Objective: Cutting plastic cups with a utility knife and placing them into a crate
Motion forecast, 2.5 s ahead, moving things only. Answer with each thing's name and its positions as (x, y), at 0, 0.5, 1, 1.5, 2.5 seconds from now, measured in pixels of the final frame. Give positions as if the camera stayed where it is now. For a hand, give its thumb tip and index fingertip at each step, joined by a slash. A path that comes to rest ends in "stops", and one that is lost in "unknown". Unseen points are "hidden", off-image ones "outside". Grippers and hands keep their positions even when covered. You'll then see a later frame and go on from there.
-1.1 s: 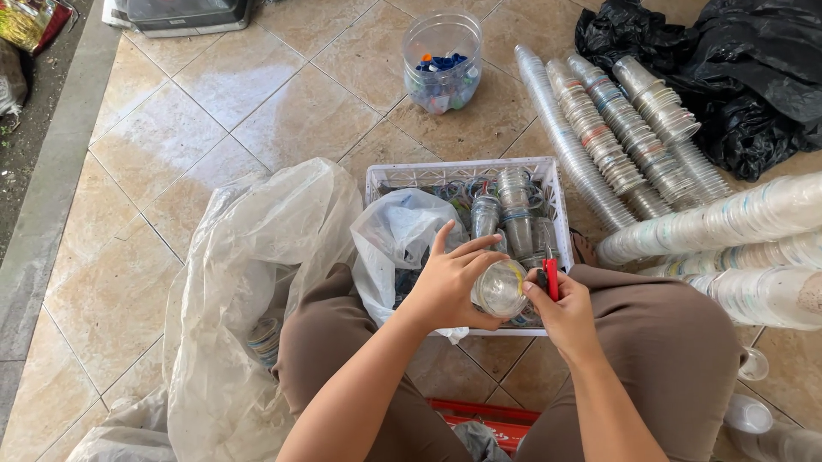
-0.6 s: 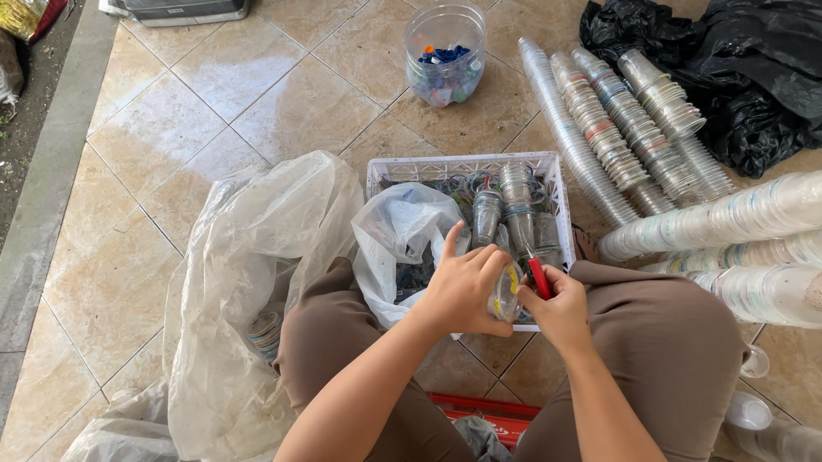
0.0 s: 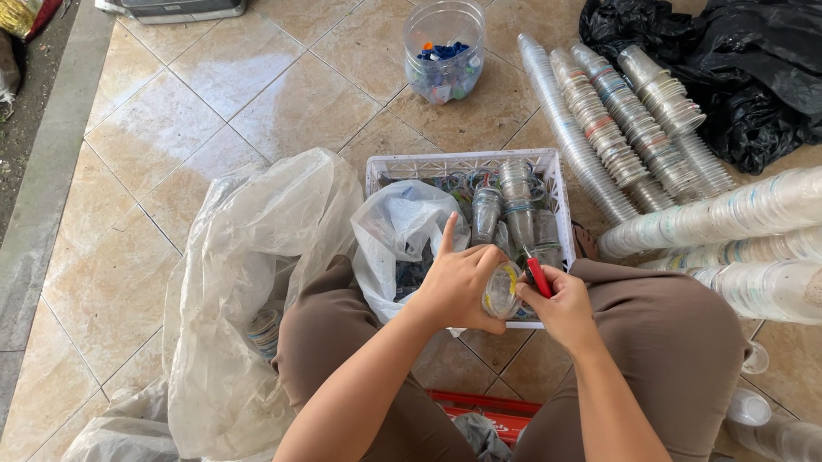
red utility knife: (537, 273) (547, 276) (635, 259) (642, 263) (579, 264)
clear plastic cup with yellow rim: (500, 290) (494, 294) (478, 271) (495, 263) hidden
plain clear plastic cup: (503, 291) (519, 292) (571, 251) (577, 247) (521, 248)
left hand: (499, 318)/(499, 267) (489, 314)/(493, 266) (488, 308)/(480, 243) (509, 298)/(495, 229) (487, 257)/(489, 250)
right hand: (516, 291)/(518, 287) (524, 288)/(526, 285) (597, 260)/(603, 257) (602, 256)/(609, 254) (546, 266)/(553, 260)

